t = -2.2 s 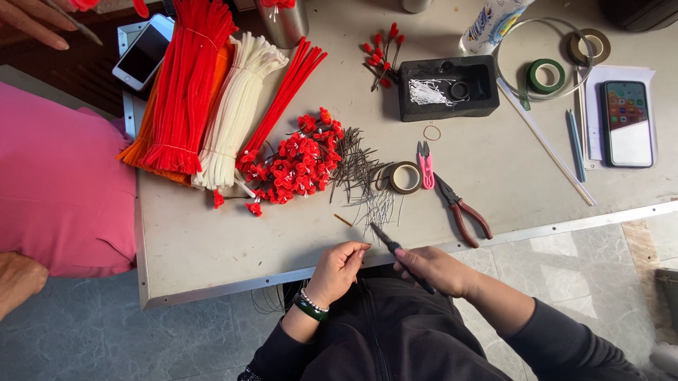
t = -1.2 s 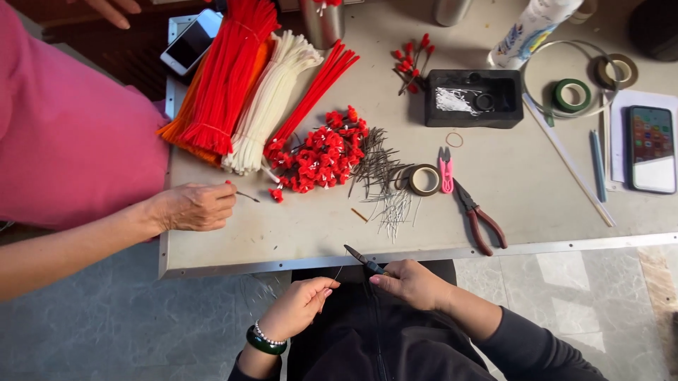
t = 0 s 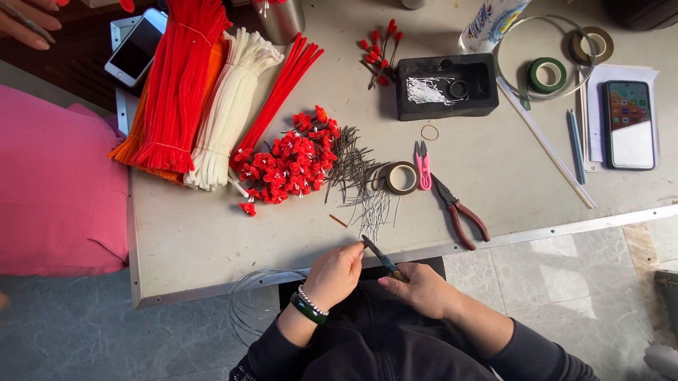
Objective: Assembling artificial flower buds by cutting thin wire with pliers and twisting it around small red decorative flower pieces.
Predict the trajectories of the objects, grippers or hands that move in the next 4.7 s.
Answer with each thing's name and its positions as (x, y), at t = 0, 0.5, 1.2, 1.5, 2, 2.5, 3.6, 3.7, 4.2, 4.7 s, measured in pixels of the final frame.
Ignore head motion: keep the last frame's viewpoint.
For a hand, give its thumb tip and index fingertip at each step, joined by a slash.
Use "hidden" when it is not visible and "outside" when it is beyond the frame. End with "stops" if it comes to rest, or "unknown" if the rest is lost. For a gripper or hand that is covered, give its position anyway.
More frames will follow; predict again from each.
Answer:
coil of thin silver wire: (270, 305) (268, 302) (265, 308) (276, 301) (289, 308) (298, 303) (300, 294) (302, 294) (302, 292) (307, 291)
left hand: (358, 255)/(355, 263) (358, 251)/(360, 253) (344, 247)/(350, 249) (322, 255)/(330, 253) (328, 261)/(330, 242) (338, 251)/(344, 246) (351, 252)/(357, 234) (351, 252)/(359, 234) (353, 252)/(361, 237) (352, 245)/(363, 228)
right hand: (380, 279)/(406, 288) (381, 271)/(399, 286) (374, 278)/(386, 291) (373, 274)/(382, 289) (380, 263)/(382, 280) (382, 281)/(379, 283) (374, 277)/(398, 284) (375, 277)/(399, 284) (386, 275)/(397, 277) (387, 260)/(404, 276)

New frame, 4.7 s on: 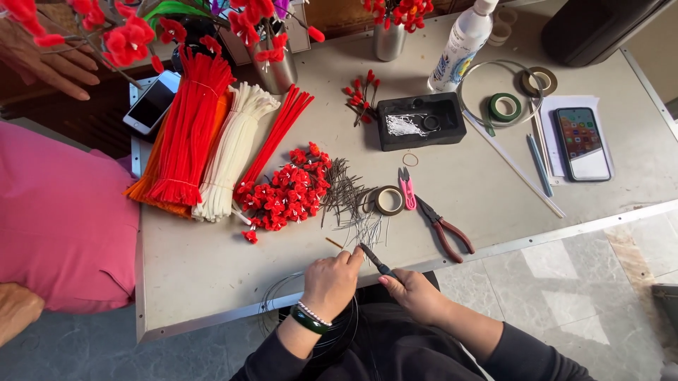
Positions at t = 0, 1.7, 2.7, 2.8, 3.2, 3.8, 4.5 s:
blue-handled wire cutters: (381, 268) (436, 235) (323, 270) (313, 270) (291, 275) (265, 304) (265, 304)
coil of thin silver wire: (307, 312) (262, 270) (186, 280) (186, 289) (186, 292) (209, 334) (233, 320)
left hand: (348, 265)/(357, 249) (194, 271)/(213, 262) (269, 288)/(173, 302) (273, 286)/(194, 289) (272, 296)/(209, 321) (300, 314)/(282, 298) (312, 313)/(317, 306)
right hand: (381, 278)/(399, 293) (445, 262)/(450, 259) (327, 288)/(324, 261) (313, 287)/(309, 258) (306, 294)/(301, 247) (289, 340)/(278, 333) (332, 279)/(326, 276)

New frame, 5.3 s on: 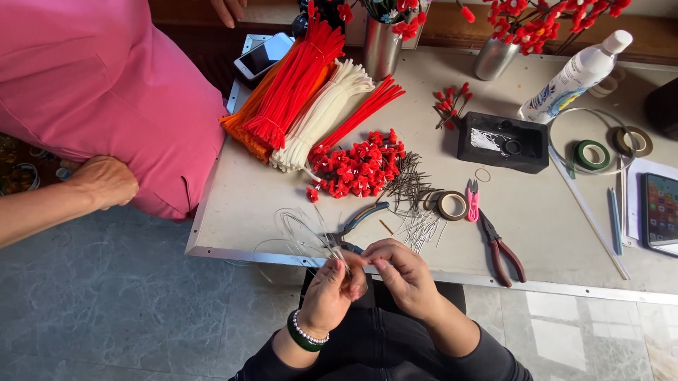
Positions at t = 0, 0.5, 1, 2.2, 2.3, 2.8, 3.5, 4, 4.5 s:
blue-handled wire cutters: (347, 233) (347, 237) (346, 236) (427, 276) (428, 276) (431, 272) (427, 259) (452, 245) (468, 103)
coil of thin silver wire: (307, 238) (277, 243) (257, 270) (324, 245) (326, 246) (329, 250) (325, 245) (322, 249) (321, 253)
left hand: (336, 260)/(365, 263) (292, 278)/(302, 266) (299, 293)/(305, 294) (395, 251)/(400, 252) (397, 252)/(401, 253) (398, 254)/(401, 255) (396, 250)/(399, 253) (386, 248)/(398, 250) (380, 247)/(388, 248)
right hand: (375, 264)/(367, 262) (342, 260)/(362, 243) (345, 251)/(360, 239) (412, 292)/(406, 283) (412, 291)/(406, 283) (418, 288)/(429, 299) (424, 262)/(429, 290) (454, 243)/(433, 271) (478, 106)/(464, 147)

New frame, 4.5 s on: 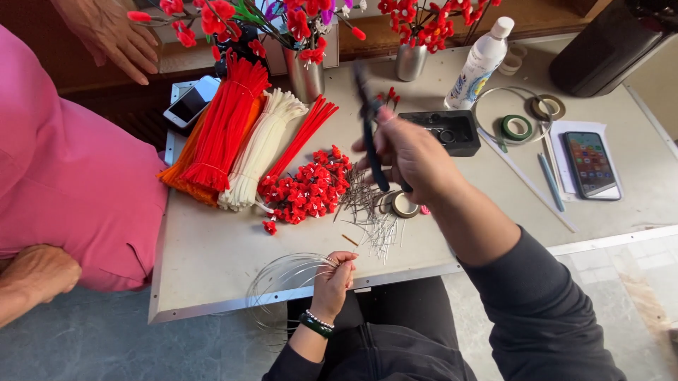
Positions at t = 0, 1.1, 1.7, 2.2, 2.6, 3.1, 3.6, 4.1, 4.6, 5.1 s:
blue-handled wire cutters: (372, 116) (372, 283) (390, 261) (383, 273) (384, 270) (385, 271) (398, 247) (392, 268) (392, 269) (394, 265)
coil of thin silver wire: (291, 284) (293, 292) (293, 279) (293, 279) (296, 270) (292, 277) (292, 275) (294, 275) (300, 267) (296, 266)
left hand: (348, 262)/(356, 261) (339, 261)/(355, 243) (358, 263)/(366, 263) (361, 265)/(366, 268) (363, 265)/(367, 271) (355, 264)/(364, 270) (358, 264)/(366, 274) stops
right hand: (389, 114)/(387, 154) (379, 300)/(395, 309) (392, 276)/(394, 289) (385, 288)/(403, 301) (388, 274)/(405, 299) (389, 277)/(398, 300) (400, 256)/(405, 278) (396, 276)/(403, 295) (394, 273)/(405, 298) (400, 268)/(403, 292)

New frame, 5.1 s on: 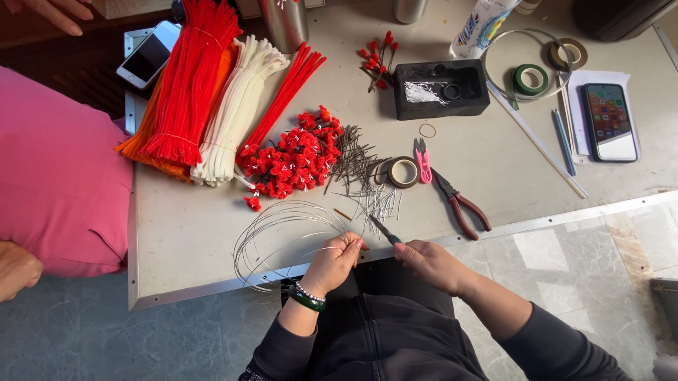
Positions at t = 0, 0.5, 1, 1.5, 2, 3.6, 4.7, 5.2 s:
blue-handled wire cutters: (392, 239) (384, 250) (400, 228) (394, 223) (400, 228) (400, 228) (407, 232) (446, 294)
coil of thin silver wire: (286, 243) (290, 242) (266, 227) (251, 249) (273, 258) (252, 284) (249, 366) (286, 332)
left hand: (358, 241)/(365, 251) (361, 257)/(361, 231) (313, 252)/(319, 217) (250, 244)/(239, 219) (300, 246)/(271, 238) (314, 275)/(314, 265) (263, 368)/(266, 335) (286, 265)/(296, 243)
right hand: (398, 242)/(401, 265) (391, 259)/(402, 278) (403, 249)/(420, 233) (392, 253)/(411, 217) (347, 271)/(339, 254) (299, 314)/(286, 305) (412, 250)/(424, 244) (456, 310)/(419, 293)

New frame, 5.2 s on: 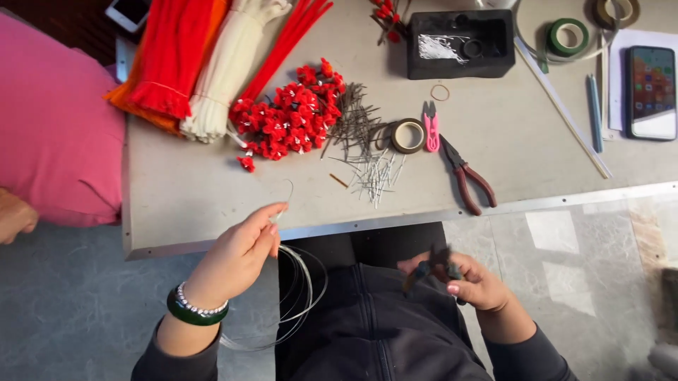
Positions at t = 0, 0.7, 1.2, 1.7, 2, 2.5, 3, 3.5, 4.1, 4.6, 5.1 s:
blue-handled wire cutters: (436, 271) (397, 229) (395, 233) (391, 230) (389, 232) (381, 215) (382, 218) (391, 210) (380, 228) (381, 226) (385, 218)
coil of thin silver wire: (273, 294) (279, 278) (324, 265) (324, 253) (322, 254) (324, 252) (321, 250) (316, 252) (307, 260) stops
left hand: (276, 229)/(288, 207) (351, 228)/(363, 216) (355, 226)/(366, 210) (362, 225)/(372, 217) (363, 218)/(366, 223) (356, 204)/(361, 213) (344, 212)/(357, 209) (347, 222)/(357, 224) (350, 220)/(361, 213) stops
right hand: (447, 287)/(411, 266) (406, 242)/(400, 259) (399, 246)/(409, 262) (393, 247)/(409, 260) (390, 247)/(405, 259) (385, 217)/(393, 246) (387, 218)/(392, 245) (395, 212)/(390, 239) (382, 236)/(388, 255) (382, 231)/(392, 257) (383, 228)/(395, 249)

